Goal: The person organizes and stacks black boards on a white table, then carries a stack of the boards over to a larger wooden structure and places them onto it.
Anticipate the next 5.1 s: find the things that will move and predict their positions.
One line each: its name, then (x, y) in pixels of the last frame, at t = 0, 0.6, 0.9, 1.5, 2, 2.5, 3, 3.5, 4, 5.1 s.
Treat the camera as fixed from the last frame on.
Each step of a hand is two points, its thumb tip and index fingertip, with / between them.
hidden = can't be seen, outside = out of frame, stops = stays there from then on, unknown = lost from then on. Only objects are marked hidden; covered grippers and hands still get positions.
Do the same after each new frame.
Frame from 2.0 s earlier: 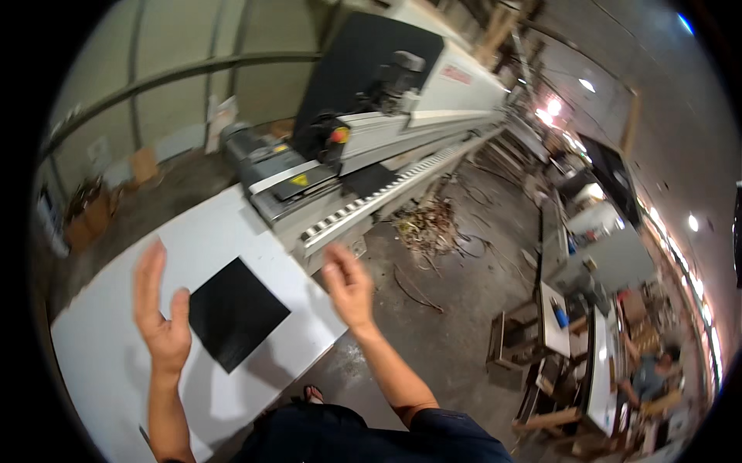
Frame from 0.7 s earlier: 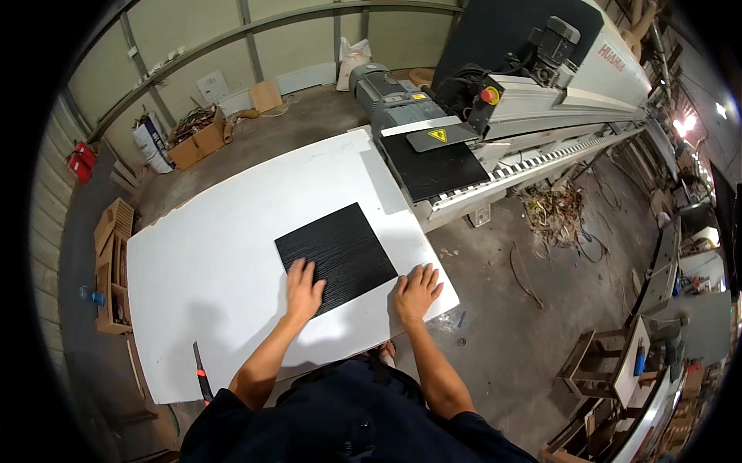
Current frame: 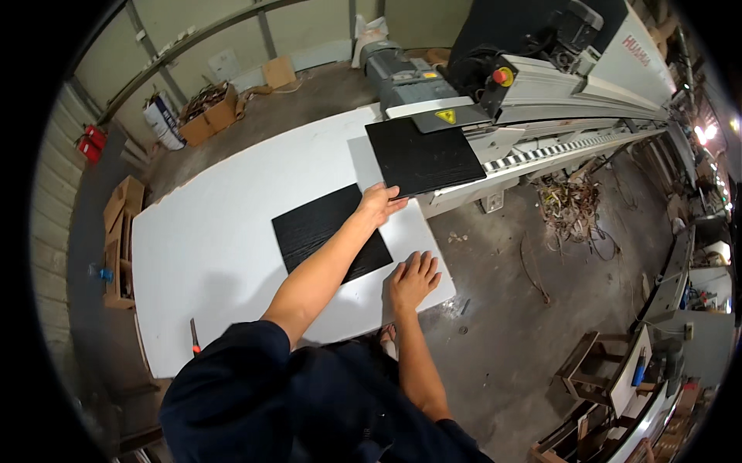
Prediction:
black wood-grain board: (424, 156) (290, 267) (282, 267) (272, 263) (311, 252) (318, 251) (323, 250) (323, 246) (324, 246) (312, 243)
left hand: (396, 190)/(394, 187) (308, 288)/(302, 276) (311, 297)/(297, 271) (292, 285)/(284, 264) (289, 283)/(284, 262) (283, 283)/(281, 260) (282, 286)/(280, 263) (281, 288)/(280, 264) (282, 289)/(280, 265) (292, 281)/(279, 269)
right hand: (404, 266)/(420, 254) (393, 268)/(403, 243) (390, 263)/(392, 239) (376, 272)/(383, 262) (377, 270)/(382, 255) (374, 270)/(381, 259) (373, 271)/(380, 261) (374, 272)/(380, 262) (375, 274)/(381, 259) (384, 264)/(387, 261)

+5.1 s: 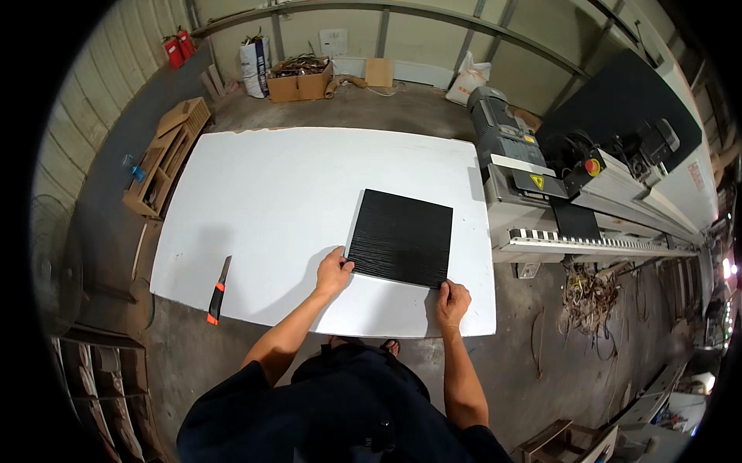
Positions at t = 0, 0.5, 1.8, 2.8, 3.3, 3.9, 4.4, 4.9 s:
black wood-grain board: (575, 220) (575, 220) (504, 206) (408, 239) (410, 238) (404, 236) (402, 237) (401, 244)
left hand: (351, 265)/(341, 249) (358, 258)/(349, 241) (438, 234)/(437, 233) (357, 276)/(347, 244) (356, 274)/(352, 250) (356, 272)/(350, 247) (359, 255)/(349, 251) (357, 269)/(346, 252)

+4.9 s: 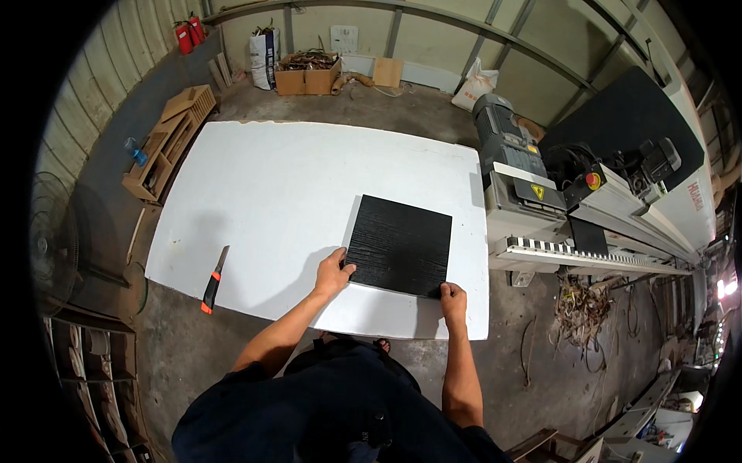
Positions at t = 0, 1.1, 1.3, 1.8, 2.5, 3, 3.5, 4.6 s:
black wood-grain board: (588, 236) (588, 236) (588, 236) (518, 214) (408, 244) (406, 247) (404, 247) (405, 261)
left hand: (354, 267)/(344, 250) (455, 237)/(453, 231) (487, 223)/(480, 225) (475, 223)/(472, 223) (354, 257)/(350, 245) (353, 283)/(350, 252) (351, 282)/(349, 252) (365, 252)/(360, 241)
right hand: (444, 284)/(443, 287) (462, 292)/(476, 288) (462, 293)/(475, 288) (462, 293)/(475, 288) (438, 300)/(455, 282) (437, 301)/(449, 284) (439, 299)/(448, 285) (447, 288)/(449, 293)

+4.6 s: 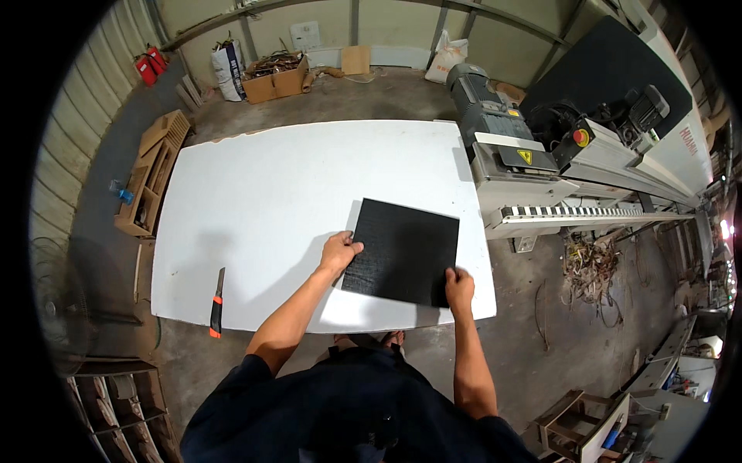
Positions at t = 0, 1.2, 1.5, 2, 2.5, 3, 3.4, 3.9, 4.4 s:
black wood-grain board: (402, 251) (436, 312) (448, 276) (436, 263) (436, 255) (455, 306) outside outside outside
left hand: (362, 247)/(355, 236) (399, 264)/(403, 257) (388, 247)/(397, 221) (379, 249)/(381, 224) (374, 249)/(373, 230) (380, 264)/(389, 248) (413, 406)/(424, 403) outside outside
right hand: (450, 270)/(454, 274) (460, 311)/(456, 313) (468, 297)/(482, 284) (466, 287)/(478, 276) (462, 290)/(469, 281) (445, 352)/(468, 341) (369, 458)/(378, 457) outside outside

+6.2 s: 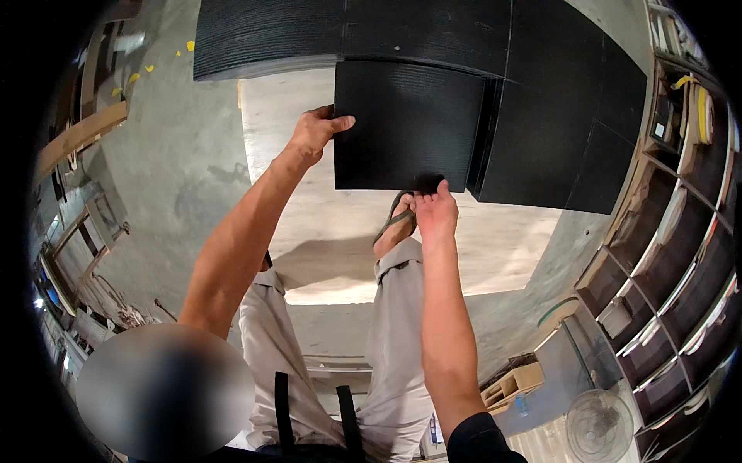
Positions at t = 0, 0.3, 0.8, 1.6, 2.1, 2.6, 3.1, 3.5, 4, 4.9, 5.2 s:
black wood-grain board: (406, 125) (412, 126) (425, 133) hidden hidden hidden hidden hidden hidden hidden hidden
black wood-grain board: outside outside outside outside outside outside (311, 459) outside outside hidden hidden
black wood-grain board: hidden hidden hidden hidden (265, 455) (265, 455) (265, 455) (265, 455) (267, 454) (309, 449) (310, 449)
left hand: (354, 120)/(349, 113) (362, 117)/(356, 116) (262, 287)/(257, 286) (283, 268)/(274, 273) (291, 406)/(289, 402) (314, 451)/(317, 447) (321, 460)/(324, 459) (319, 451)/(325, 453) (317, 451)/(324, 453) (330, 453)/(336, 453) (327, 448)/(332, 453)
right hand: (446, 180)/(433, 176) (452, 181)/(441, 180) (422, 328)/(419, 314) (251, 392)/(249, 386) (269, 444)/(270, 442) (290, 450)/(289, 451) (310, 450)/(305, 450) (313, 451)/(309, 452) (275, 456)/(279, 454) (281, 444)/(274, 441) (287, 443)/(283, 444)

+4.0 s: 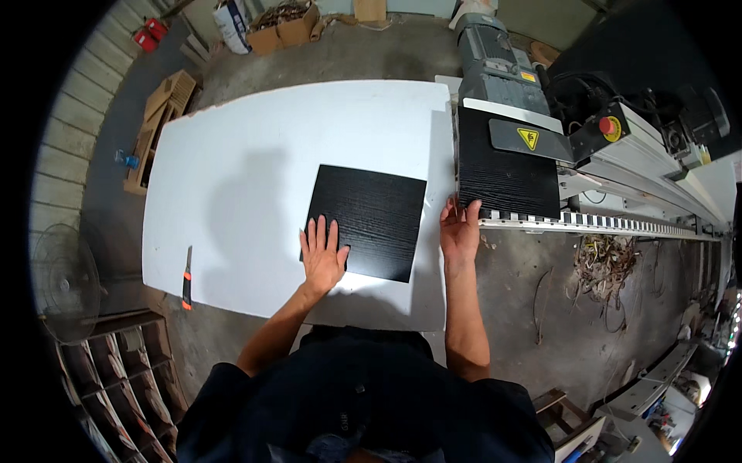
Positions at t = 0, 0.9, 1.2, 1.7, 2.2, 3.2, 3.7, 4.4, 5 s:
black wood-grain board: (508, 171) (374, 216) (371, 214) (371, 207) (372, 205) (373, 204) (381, 199) (374, 205) (374, 203)
left hand: (345, 248)/(333, 223) (317, 233)/(308, 212) (322, 258)/(313, 225) (324, 256)/(318, 229) stops
right hand: (477, 202)/(463, 199) (425, 277)/(445, 268) (411, 275)/(425, 260) (418, 265)/(427, 251) (420, 261)/(429, 246) stops

